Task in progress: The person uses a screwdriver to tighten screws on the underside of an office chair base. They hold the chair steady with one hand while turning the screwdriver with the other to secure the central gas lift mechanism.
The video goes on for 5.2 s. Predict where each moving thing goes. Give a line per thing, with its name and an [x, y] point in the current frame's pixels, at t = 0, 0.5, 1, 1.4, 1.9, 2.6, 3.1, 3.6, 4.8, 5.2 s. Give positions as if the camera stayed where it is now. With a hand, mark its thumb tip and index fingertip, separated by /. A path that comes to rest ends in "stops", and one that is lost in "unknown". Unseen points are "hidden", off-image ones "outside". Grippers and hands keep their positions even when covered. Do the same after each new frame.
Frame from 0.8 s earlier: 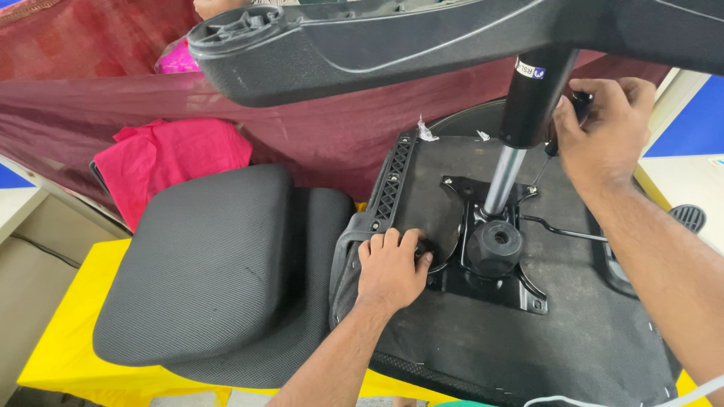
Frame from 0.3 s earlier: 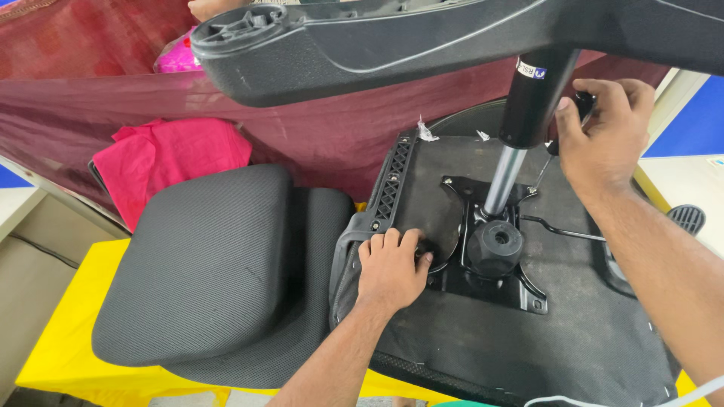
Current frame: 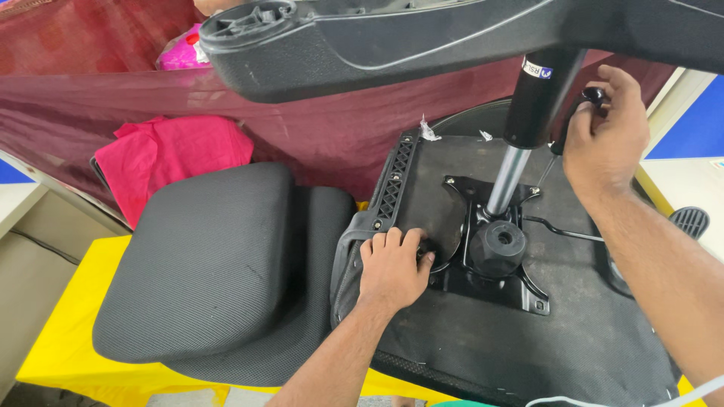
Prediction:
right hand: [589, 111]/[598, 85] [588, 108]/[602, 79] [589, 107]/[600, 83] [574, 108]/[582, 97] [570, 109]/[585, 104] [582, 111]/[589, 105] [574, 114]/[588, 104] [570, 116]/[592, 113] [585, 112]/[600, 80] [570, 108]/[587, 102]

